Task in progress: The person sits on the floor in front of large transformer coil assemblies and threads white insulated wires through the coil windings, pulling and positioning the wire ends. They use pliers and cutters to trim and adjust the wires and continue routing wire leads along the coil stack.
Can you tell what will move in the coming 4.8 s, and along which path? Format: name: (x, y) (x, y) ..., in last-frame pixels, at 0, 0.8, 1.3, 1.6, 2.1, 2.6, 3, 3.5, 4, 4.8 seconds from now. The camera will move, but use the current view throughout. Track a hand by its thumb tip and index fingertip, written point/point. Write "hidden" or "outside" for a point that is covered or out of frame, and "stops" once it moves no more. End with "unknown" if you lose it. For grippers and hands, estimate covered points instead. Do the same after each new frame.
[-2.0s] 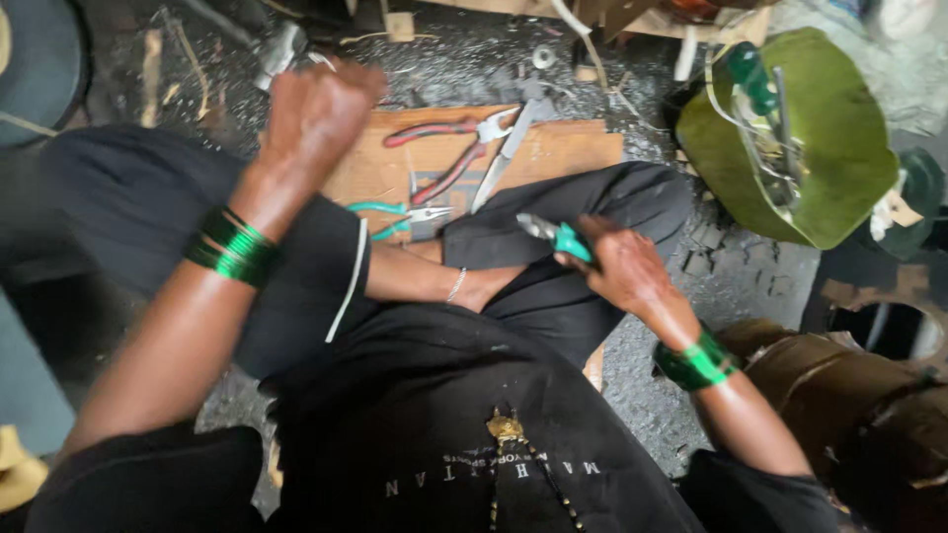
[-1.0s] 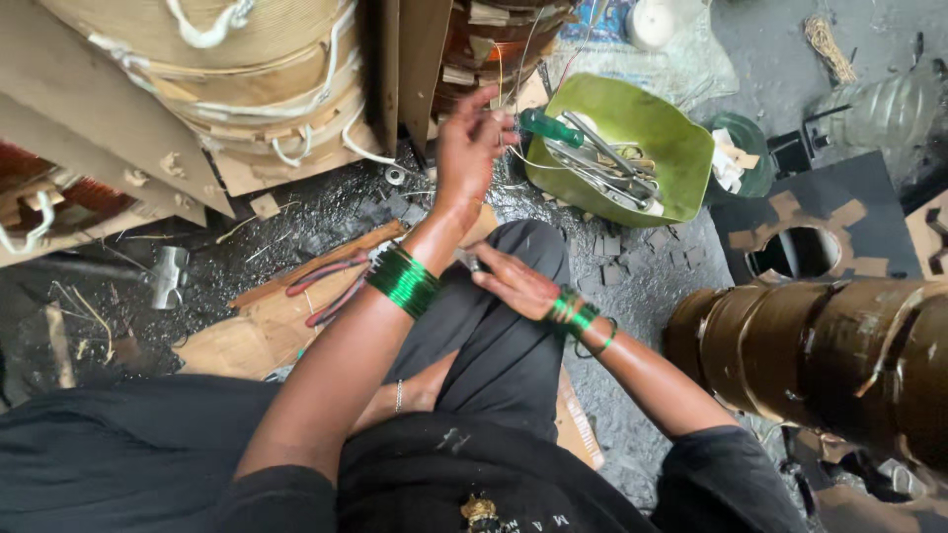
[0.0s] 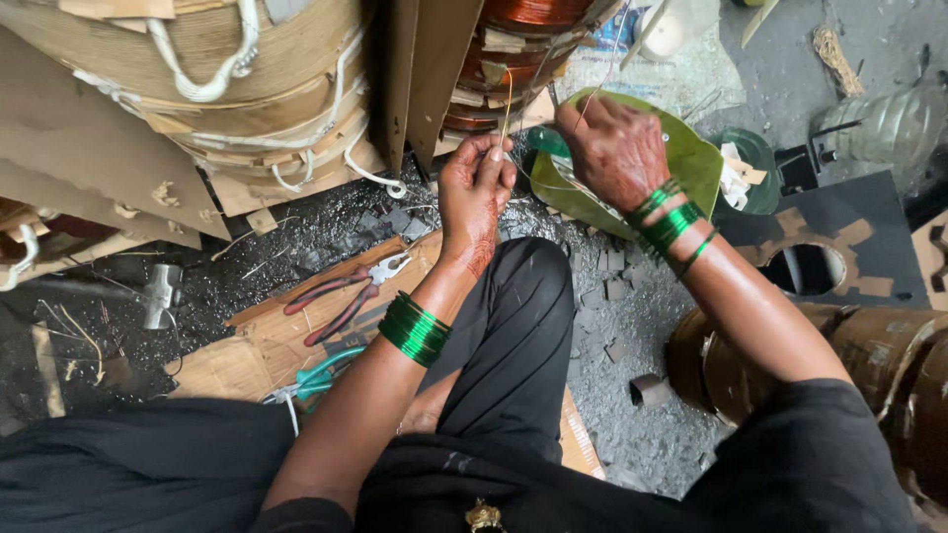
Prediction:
flat metal scraping blade: (557, 107) (486, 156) (474, 132) (473, 158) (522, 77) (478, 165) (500, 134) (496, 109) (492, 143) (469, 153)
thin coil lead wire: (507, 116) (496, 122) (483, 121) (476, 125) (478, 129) (486, 119) (462, 122) (471, 129) (473, 131) (454, 128)
left hand: (503, 150)/(510, 148) (491, 163)/(499, 164) (483, 177)/(487, 170) (470, 191)/(469, 170) (482, 188)/(482, 187) (463, 181)/(463, 159) (444, 184)/(453, 180) (469, 194)/(476, 196) (477, 196)/(485, 194) (435, 184)/(448, 179)
right hand: (567, 125)/(571, 122) (540, 152)/(520, 132) (514, 148)/(524, 141) (503, 155)/(512, 149) (545, 115)/(540, 102) (522, 155)/(525, 158) (526, 158)/(538, 158) (520, 127)/(512, 119) (523, 136)/(508, 122) (504, 149)/(505, 141)

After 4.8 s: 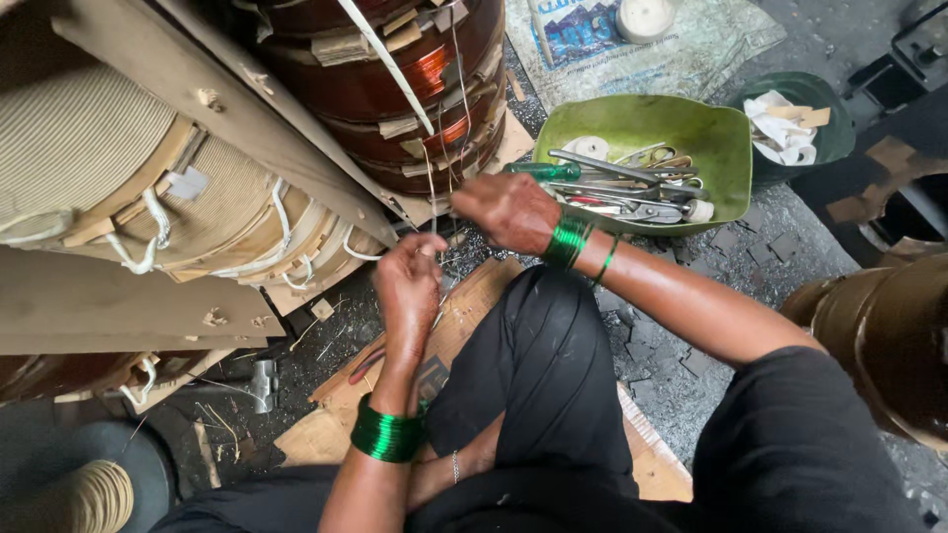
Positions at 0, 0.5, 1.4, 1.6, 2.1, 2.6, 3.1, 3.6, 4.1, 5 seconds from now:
flat metal scraping blade: (447, 210) (443, 156) (455, 184) (458, 164) (463, 184) (466, 222) (524, 229) (472, 178) (484, 192) (488, 207)
thin coil lead wire: (431, 192) (438, 195) (413, 188) (407, 181) (430, 195) (432, 195) (431, 195) (437, 206) stops
thin coil lead wire: (449, 200) (449, 200) (449, 200) (449, 200) (449, 200) (449, 200) (449, 200) (449, 200) (446, 230) (443, 226)
left hand: (423, 246)/(435, 239) (450, 250)/(461, 249) (366, 251)/(368, 220) (367, 241)/(376, 217) (437, 251)/(451, 252) (445, 252)/(459, 253) (438, 229)/(440, 215) (484, 274)/(498, 262) (488, 281)/(505, 272) (483, 283)/(496, 269)
right hand: (474, 197)/(472, 189) (483, 189)/(461, 175) (477, 192)/(495, 191) (477, 181)/(486, 181) (489, 191)/(475, 180) (492, 217)/(477, 213) (525, 214)/(518, 238) (503, 186)/(495, 180) (509, 208)/(488, 201) (523, 210)/(496, 205)

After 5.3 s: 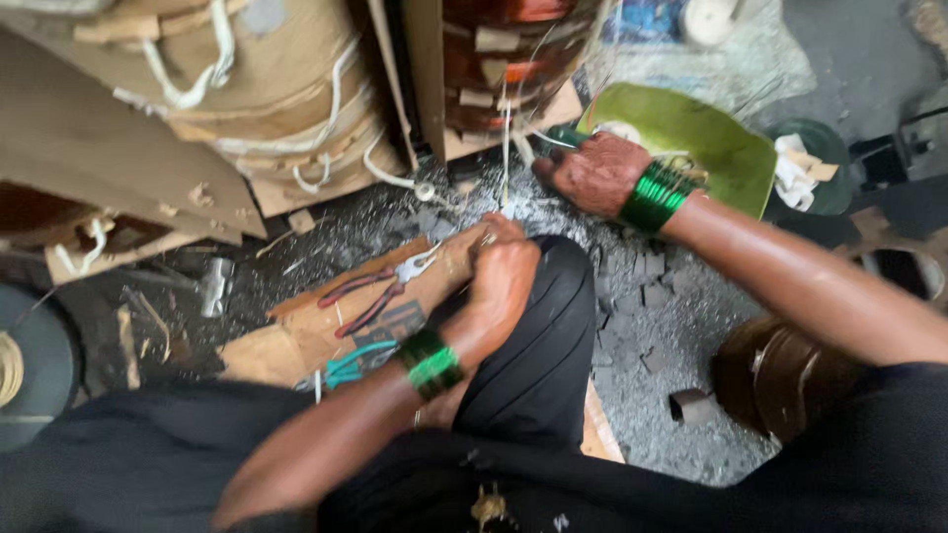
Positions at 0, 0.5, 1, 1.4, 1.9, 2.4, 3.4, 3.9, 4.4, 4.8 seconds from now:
flat metal scraping blade: (520, 141) (523, 107) (497, 177) (525, 151) (504, 155) (499, 169) (489, 198) (506, 110) (488, 179) (506, 155)
thin coil lead wire: (505, 160) (507, 166) (510, 160) (492, 160) (513, 162) (509, 167) (504, 159) (498, 166) (499, 162) (471, 134)
left hand: (495, 241)/(485, 211) (490, 242)/(483, 224) (472, 241)/(484, 213) (442, 230)/(459, 206) (487, 243)/(505, 232) (492, 244)/(501, 237) (463, 249)/(476, 218) (470, 245)/(479, 233) (468, 239)/(475, 236) (388, 202)/(395, 165)
right hand: (564, 167)/(553, 153) (557, 159)/(552, 154) (542, 179)/(541, 172) (560, 165)/(555, 154) (536, 166)/(515, 154) (537, 168)/(515, 153) (530, 172)/(521, 171) (521, 154)/(517, 149) (510, 186)/(501, 175) (527, 176)/(538, 175)

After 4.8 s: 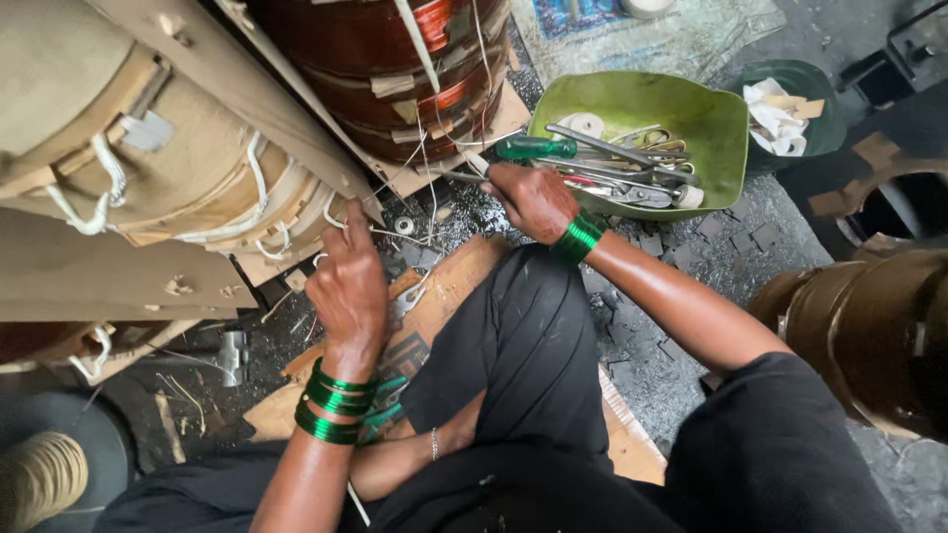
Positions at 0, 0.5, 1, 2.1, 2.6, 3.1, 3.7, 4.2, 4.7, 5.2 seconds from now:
flat metal scraping blade: (462, 176) (452, 191) (524, 157) (513, 273) (494, 163) (489, 248) (473, 201) (488, 189) (469, 236) (453, 198)
thin coil lead wire: (397, 173) (438, 193) (433, 187) (443, 197) (443, 197) hidden hidden hidden hidden hidden
long thin coil lead wire: hidden hidden hidden (471, 219) (459, 212) (461, 208) (423, 189) (450, 208) (445, 199) (449, 207)
left hand: (357, 249)/(354, 213) (439, 275)/(451, 251) (413, 236)/(443, 230) (466, 224)/(466, 200) (450, 242)/(458, 222) (451, 256)/(463, 258) (384, 249)/(382, 222) (443, 285)/(446, 277) (434, 279)/(438, 261) (426, 270)/(434, 267)
right hand: (488, 191)/(498, 187) (485, 166)/(466, 157) (523, 187)/(522, 173) (510, 244)/(491, 245) (514, 191)/(503, 183) (516, 226)/(497, 212) (489, 208)/(497, 209) (494, 234)/(487, 228) (499, 237)/(486, 223) (490, 202)/(480, 193)

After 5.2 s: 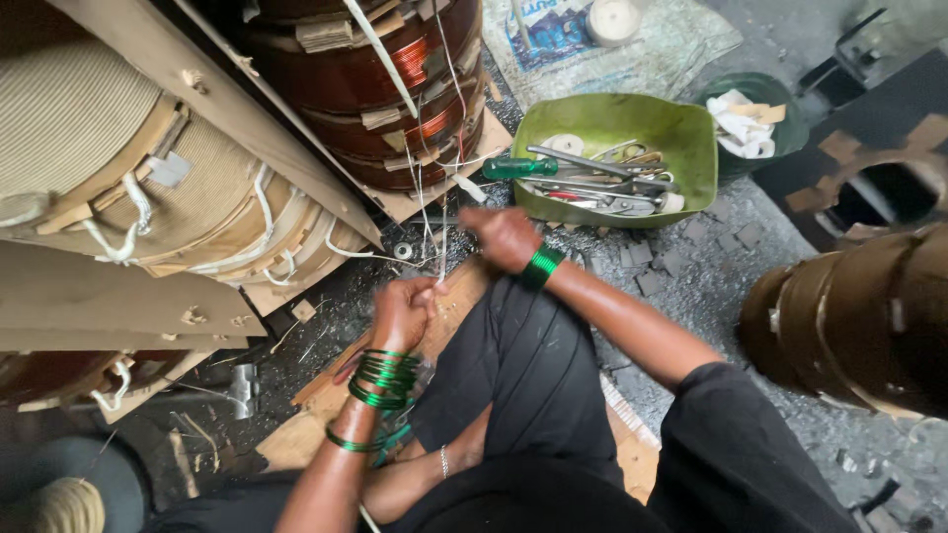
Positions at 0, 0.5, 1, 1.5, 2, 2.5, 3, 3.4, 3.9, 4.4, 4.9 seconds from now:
flat metal scraping blade: (447, 221) (477, 239) (493, 254) (599, 175) (434, 29) (461, 123) (492, 74) (450, 47) (457, 56) (552, 213) (407, 370)
white insulating sleeve: (367, 517) (367, 517) (367, 517) (367, 517) (367, 517) (367, 517) (367, 517) (367, 517) (367, 517) (367, 517) (318, 510)
short thin coil lead wire: hidden hidden hidden (449, 44) (455, 88) (454, 85) (422, 30) (411, 65) (416, 85) hidden hidden
left hand: (426, 291)/(434, 288) (446, 299)/(455, 294) (402, 292)/(408, 290) (462, 88)/(448, 74) (473, 144)/(486, 138) (476, 148)/(485, 132) (433, 74)/(442, 46) (428, 111)/(449, 113) (432, 136)/(454, 136) (369, 312)/(363, 313) (364, 480)/(356, 461)
right hand: (483, 222)/(472, 214) (495, 243)/(481, 227) (508, 257)/(504, 256) (595, 185)/(596, 179) (496, 42)/(478, 26) (520, 96)/(492, 81) (478, 91)/(473, 74) (479, 51)/(455, 24) (474, 69)/(467, 59) (562, 246)/(553, 249) (414, 381)/(385, 365)

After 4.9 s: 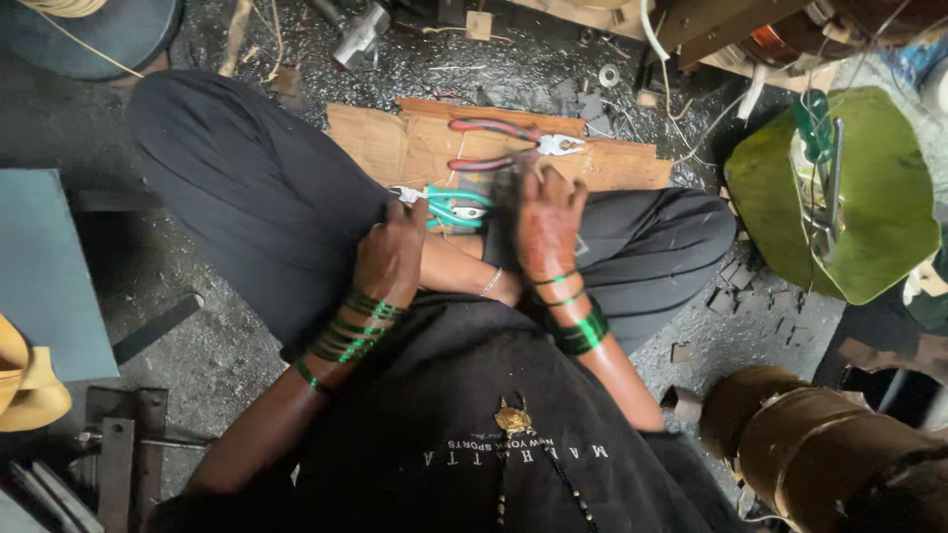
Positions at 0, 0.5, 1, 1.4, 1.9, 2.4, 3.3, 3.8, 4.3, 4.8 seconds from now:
teal-handled wire cutters: (459, 204) (460, 186) (494, 203) (493, 196) (456, 226) (469, 191) stops
white insulating sleeve: (443, 205) (394, 193) (452, 168) (456, 187) (466, 235) (607, 240) (858, 105) (891, 132) (911, 137) (909, 132)
short white sleeve piece: hidden hidden hidden hidden hidden (613, 159) (870, 101) (779, 146) (720, 171) (727, 163)
long thin coil lead wire: hidden hidden hidden hidden hidden hidden (890, 4) (880, 18) (855, 34) (866, 26)
left hand: (412, 231)/(415, 209) (406, 205)/(415, 160) (456, 173)/(480, 144) (460, 194)/(492, 165) (436, 229)/(467, 208) (563, 180)/(599, 169) (804, 34)/(815, 40) (832, 80)/(842, 74) stops
right hand: (529, 199)/(525, 163) (468, 208)/(477, 175) (483, 225)/(471, 206) (474, 222)/(465, 192) (469, 257)/(473, 224) (632, 167)/(632, 127) (853, 144)/(827, 143) (775, 159)/(774, 139) (731, 161)/(731, 144) (743, 149)/(747, 128)

